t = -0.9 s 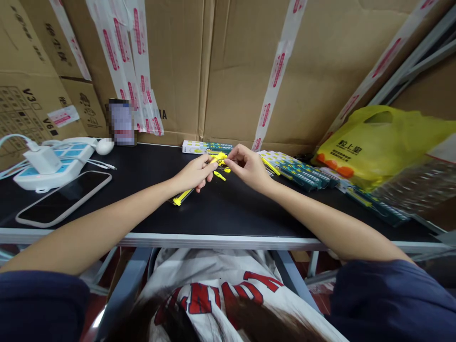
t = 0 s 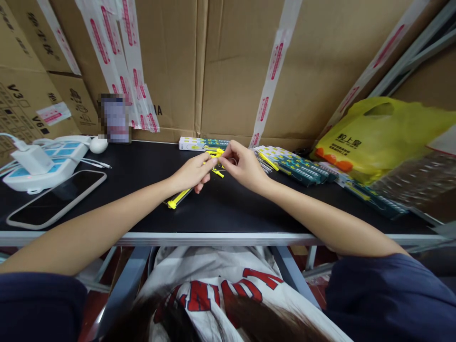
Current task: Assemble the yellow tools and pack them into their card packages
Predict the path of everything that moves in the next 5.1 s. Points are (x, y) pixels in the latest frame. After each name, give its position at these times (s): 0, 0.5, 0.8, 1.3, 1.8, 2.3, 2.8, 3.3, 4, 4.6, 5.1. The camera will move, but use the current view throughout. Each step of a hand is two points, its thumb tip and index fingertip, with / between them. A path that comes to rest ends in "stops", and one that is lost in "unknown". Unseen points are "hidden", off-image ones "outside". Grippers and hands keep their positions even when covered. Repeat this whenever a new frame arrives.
yellow spring scale: (195, 180) (198, 178) (198, 178) (196, 178) (199, 175) (206, 165) (235, 159) (237, 155) (239, 152) (241, 148) (244, 145)
metal ring: (232, 160) (232, 155) (234, 149) (233, 148) (229, 153) hidden hidden hidden hidden hidden hidden
left hand: (220, 160)/(213, 167) (217, 152)/(214, 161) (221, 147)/(218, 168) (220, 147)/(216, 166) (220, 152)/(215, 163) (219, 165)/(211, 160) (225, 162)/(222, 168) (233, 185)/(232, 183) (235, 189)/(229, 182) (235, 179)/(232, 180) (224, 182)/(225, 171)
right hand: (218, 159)/(228, 160) (214, 161)/(225, 170) (219, 159)/(232, 164) (220, 161)/(231, 163) (220, 163)/(228, 163) (216, 170)/(218, 162) (235, 139)/(231, 145) (246, 121)/(237, 134) (252, 120)/(239, 133) (253, 121)/(239, 132) (259, 117)/(246, 131)

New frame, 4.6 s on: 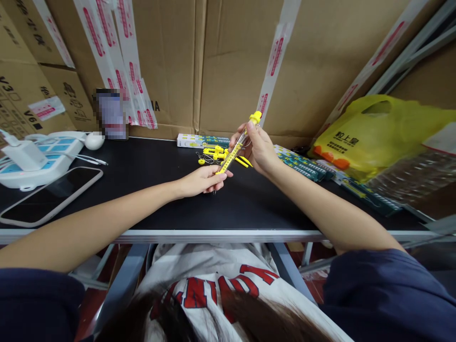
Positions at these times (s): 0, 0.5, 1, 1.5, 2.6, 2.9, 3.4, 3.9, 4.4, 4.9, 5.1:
yellow spring scale: (239, 145) (242, 142) (253, 140) (242, 144) (220, 149) (217, 149) (215, 147) (210, 138) (220, 169) (218, 166) (212, 163)
long white and teal card box: hidden hidden hidden hidden hidden (283, 161) (285, 160) (251, 176) (247, 183) stops
left hand: (233, 176)/(230, 177) (222, 179)/(223, 169) (222, 179)/(224, 175) (217, 178)/(219, 171) (208, 161)/(206, 161) (210, 158)/(207, 157) (205, 154)/(205, 153) (198, 143)/(195, 151) (216, 171)/(211, 176) (217, 175)/(226, 163) (213, 164)/(220, 153)
right hand: (252, 118)/(238, 129) (258, 114)/(244, 128) (269, 101)/(252, 114) (265, 109)/(243, 123) (244, 138)/(248, 141) (265, 162)/(270, 154) (269, 162)/(277, 158) (244, 182)/(239, 171) (222, 177)/(222, 168) (222, 167)/(231, 161) (222, 184)/(221, 158)

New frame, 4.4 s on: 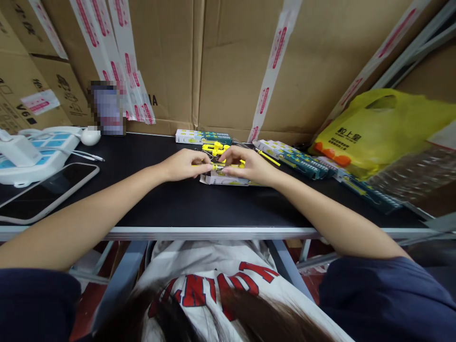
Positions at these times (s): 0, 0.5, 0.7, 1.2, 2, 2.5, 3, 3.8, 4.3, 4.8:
yellow spring scale: (218, 165) (217, 162) (211, 159) (216, 156) (226, 166) (214, 158) (207, 164) (216, 172) (228, 153) hidden
long white and teal card box: (246, 180) (246, 180) (246, 179) (248, 171) (257, 164) (270, 156) (277, 152) (262, 175) (273, 161) (263, 171)
left hand: (214, 168)/(209, 172) (215, 171)/(225, 159) (211, 160)/(218, 148) (211, 153)/(214, 158) (224, 164)/(221, 168) (221, 151)/(219, 157) (219, 158)/(213, 163) (213, 169)/(221, 150) (213, 148)/(203, 154) (222, 163)/(212, 169)
right hand: (220, 174)/(221, 164) (221, 164)/(230, 157) (221, 180)/(219, 154) (225, 176)/(223, 169) (219, 174)/(224, 153) (229, 158)/(235, 146) (235, 160)/(234, 145) (220, 179)/(215, 171) (234, 160)/(231, 151) (224, 172)/(225, 152)

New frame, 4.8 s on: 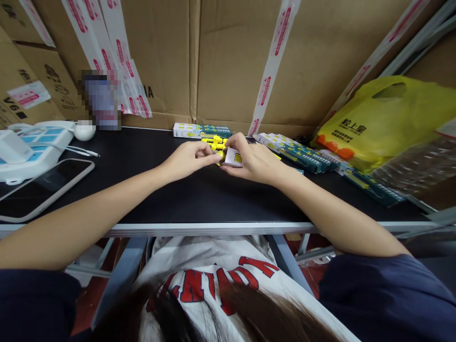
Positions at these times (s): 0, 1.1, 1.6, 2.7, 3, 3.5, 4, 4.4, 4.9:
long white and teal card box: (263, 165) (261, 166) (259, 171) (256, 169) (255, 170) (252, 164) (251, 162) (251, 164) (250, 166)
left hand: (220, 158)/(211, 164) (221, 173)/(214, 171) (217, 162)/(214, 166) (216, 169)/(214, 172) (216, 170)/(211, 173) (219, 169)/(216, 151) (214, 155)/(211, 150) (212, 160)/(211, 158) (219, 151)/(210, 153)
right hand: (222, 167)/(224, 145) (221, 166)/(225, 149) (218, 173)/(221, 159) (215, 178)/(216, 146) (217, 183)/(215, 154) (218, 167)/(218, 152) (214, 164)/(217, 148) (215, 166)/(216, 149) (216, 168)/(215, 153)

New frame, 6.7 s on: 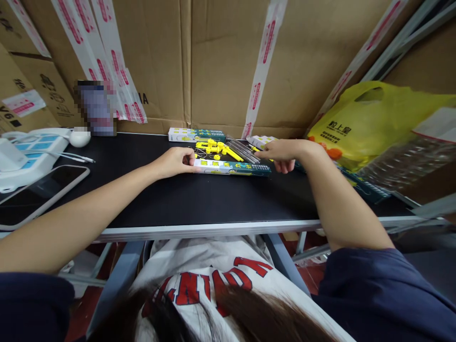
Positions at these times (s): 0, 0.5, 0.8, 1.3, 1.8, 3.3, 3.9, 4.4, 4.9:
long white and teal card box: (232, 167) (225, 145) (213, 131) (199, 118) (195, 125) stops
yellow plastic rod: hidden hidden (233, 154) (233, 154) (233, 154) (227, 149) (208, 138) (203, 147) (205, 159)
left hand: (201, 172)/(190, 166) (194, 155)/(182, 149) (182, 139)/(171, 131) (169, 119)/(170, 117) (178, 121)/(167, 116) (196, 160)/(203, 159) (203, 144)/(207, 146) (210, 154)/(217, 149) (213, 168)/(205, 168)
right hand: (248, 160)/(266, 167) (244, 141)/(253, 143) (238, 145)/(242, 132) (226, 126)/(225, 117) (215, 131)/(214, 125) (232, 156)/(233, 154) (217, 142)/(224, 147) (212, 154)/(219, 151) (212, 162)/(211, 157)

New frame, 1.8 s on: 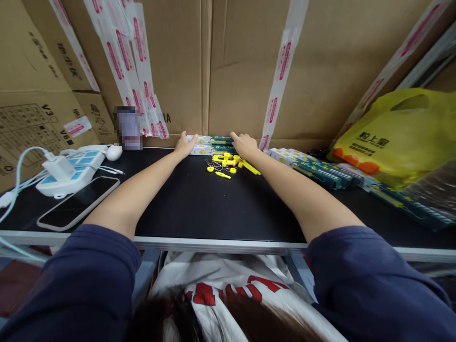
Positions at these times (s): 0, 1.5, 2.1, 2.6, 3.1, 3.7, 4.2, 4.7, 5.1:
yellow plastic rod: (250, 167) (244, 162) (225, 153) (219, 162) (221, 173) (218, 174) (221, 178) (220, 172) (220, 172)
left hand: (196, 136)/(187, 132) (213, 173)/(219, 171) (220, 159)/(223, 160) (226, 168)/(233, 163) (229, 182)/(221, 181) (221, 176)/(220, 174) (224, 181)/(222, 182) (220, 176)/(220, 175) (221, 175)/(223, 173)
right hand: (232, 144)/(231, 138) (249, 169)/(250, 167) (234, 157)/(241, 161) (228, 169)/(236, 166) (228, 176)/(228, 171) (235, 173)/(234, 170) (232, 180)/(230, 180) (229, 175)/(228, 171) (232, 176)/(229, 171)

